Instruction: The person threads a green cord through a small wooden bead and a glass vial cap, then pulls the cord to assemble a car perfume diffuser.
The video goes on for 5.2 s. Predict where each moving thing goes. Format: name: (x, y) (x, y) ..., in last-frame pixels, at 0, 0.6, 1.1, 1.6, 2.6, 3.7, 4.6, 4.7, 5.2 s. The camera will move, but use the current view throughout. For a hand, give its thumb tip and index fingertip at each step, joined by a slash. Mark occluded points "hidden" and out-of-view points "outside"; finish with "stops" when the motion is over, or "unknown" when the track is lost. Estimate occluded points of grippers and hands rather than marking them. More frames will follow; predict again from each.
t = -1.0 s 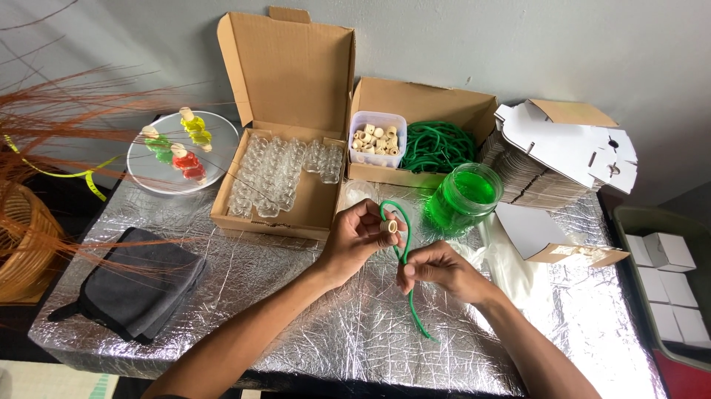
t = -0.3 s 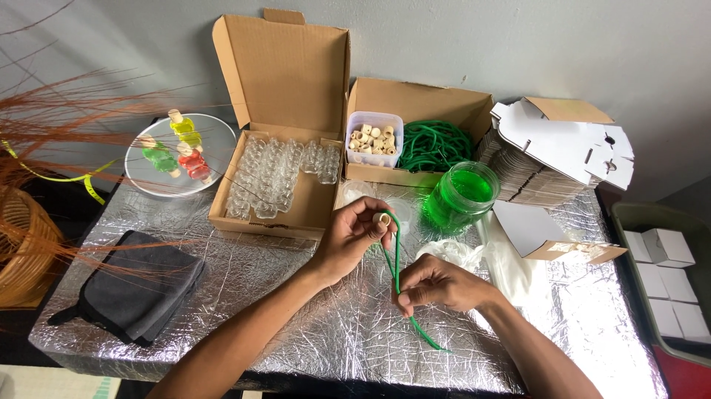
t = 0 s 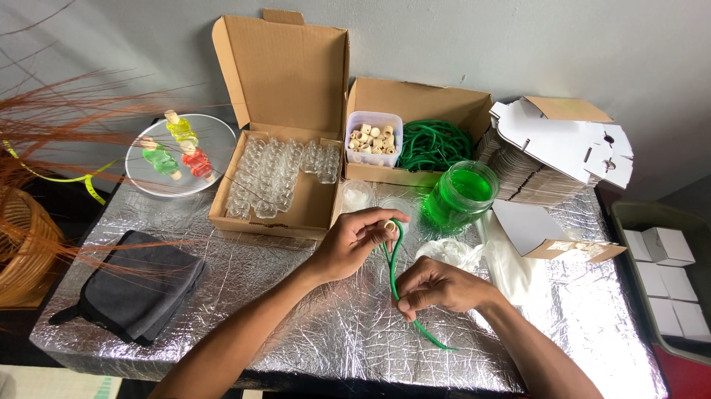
green cord: (393, 277) (398, 282) (396, 257) (392, 248) (389, 262) (419, 210) (418, 221) (418, 228) (434, 228)
small wooden vial cap: (389, 226) (391, 229) (367, 206) (364, 204) (387, 227) (366, 202) (363, 199) (365, 202) (379, 218)
left hand: (395, 231)/(408, 217) (394, 233)/(414, 224) (366, 206)/(387, 195) (367, 203)/(383, 195) (396, 233)/(401, 217) (368, 202)/(382, 195) (369, 199)/(381, 187) (373, 203)/(385, 191) (390, 219)/(400, 209)
right hand: (399, 306)/(404, 319) (404, 316)/(411, 328) (408, 271)/(407, 291) (396, 260)/(393, 276) (381, 273)/(383, 288) (446, 213)/(432, 231) (462, 207)/(458, 237) (467, 202)/(463, 231) (495, 196)/(497, 225)

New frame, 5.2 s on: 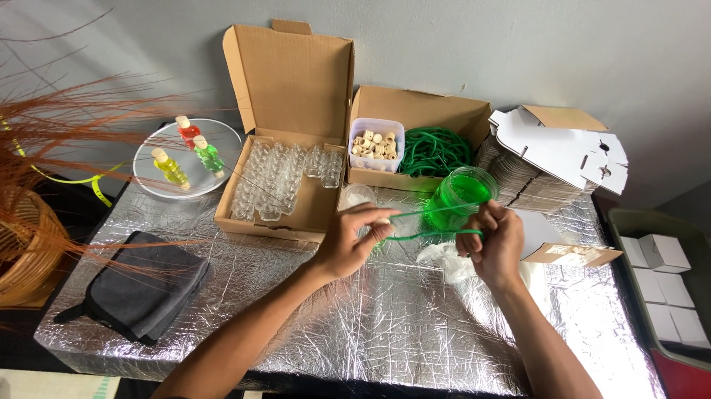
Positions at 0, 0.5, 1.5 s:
green cord: (435, 233) (441, 235) (390, 249)
small wooden vial cap: (382, 223) (384, 224) (359, 211)
left hand: (393, 223)/(402, 214) (395, 229)/(403, 217) (379, 215)/(375, 211)
right hand: (494, 203)/(496, 231) (507, 207)/(505, 233) (421, 250)/(404, 241)

